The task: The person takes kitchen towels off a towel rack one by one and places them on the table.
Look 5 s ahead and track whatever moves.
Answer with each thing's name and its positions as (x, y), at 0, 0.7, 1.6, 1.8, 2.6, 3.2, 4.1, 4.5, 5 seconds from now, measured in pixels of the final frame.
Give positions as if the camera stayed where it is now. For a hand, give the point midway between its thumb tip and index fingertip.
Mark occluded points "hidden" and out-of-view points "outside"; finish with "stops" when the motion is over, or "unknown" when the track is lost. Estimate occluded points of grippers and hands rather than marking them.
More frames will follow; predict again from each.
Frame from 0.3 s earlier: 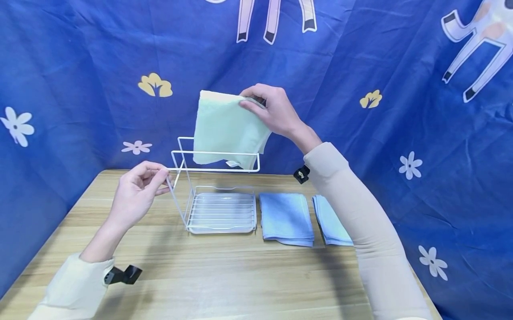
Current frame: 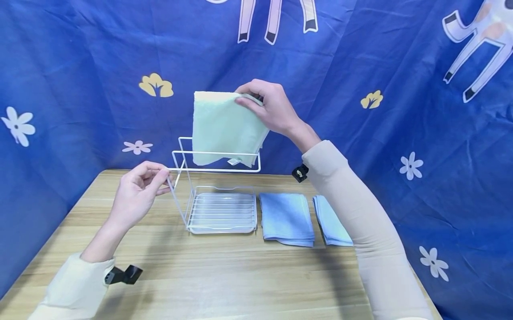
light green towel: (228, 128) (228, 117) (255, 104) (265, 106) (298, 125) (321, 146) (321, 208) (322, 232) (313, 260)
right hand: (222, 97) (224, 85) (257, 64) (268, 68) (308, 92) (334, 116) (326, 182) (319, 209) (308, 238)

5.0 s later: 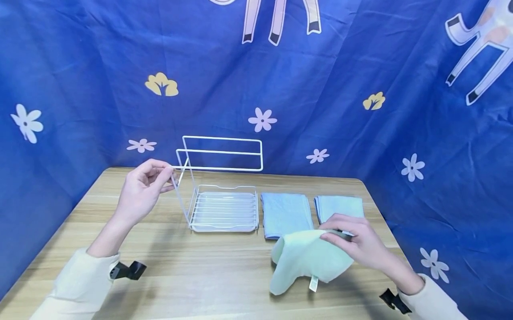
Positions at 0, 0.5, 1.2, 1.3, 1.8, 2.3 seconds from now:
light green towel: (311, 258) (308, 281) (300, 280) stops
right hand: (307, 236) (301, 257) (285, 246) (283, 246) (277, 248) (277, 247)

